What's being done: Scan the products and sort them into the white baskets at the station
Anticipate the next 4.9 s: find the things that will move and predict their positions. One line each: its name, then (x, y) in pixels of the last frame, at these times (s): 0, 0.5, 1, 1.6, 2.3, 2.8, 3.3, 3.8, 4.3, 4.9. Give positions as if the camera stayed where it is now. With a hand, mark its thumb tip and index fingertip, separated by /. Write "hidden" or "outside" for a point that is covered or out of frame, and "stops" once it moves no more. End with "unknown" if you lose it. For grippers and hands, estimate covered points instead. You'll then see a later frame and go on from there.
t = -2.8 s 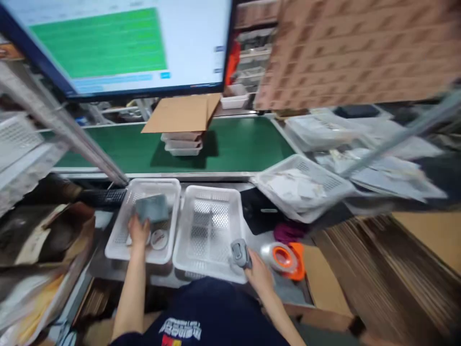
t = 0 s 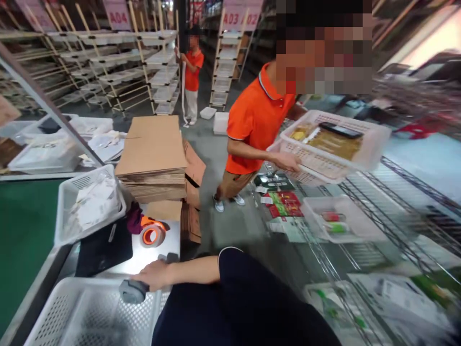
gray handheld barcode scanner: (133, 290) (135, 297) outside (140, 309) (61, 305) (112, 275) (108, 326) outside (135, 314) (127, 343)
right hand: (145, 290)/(134, 281) (146, 309)/(140, 295) outside (148, 306)/(139, 309) (70, 326)/(65, 314) (110, 294)/(117, 280) outside/(111, 330) outside (138, 336)/(136, 318) outside

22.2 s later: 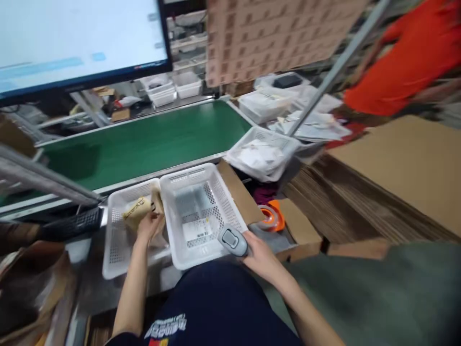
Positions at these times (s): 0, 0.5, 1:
gray handheld barcode scanner: (233, 240) (227, 238) (207, 196)
frosted bag with tan product: (146, 211) (148, 215) (129, 195)
left hand: (160, 217)/(157, 221) (141, 204)/(136, 208) (93, 194)/(102, 187)
right hand: (237, 254)/(233, 244) (233, 245)/(229, 238) (204, 211)/(206, 201)

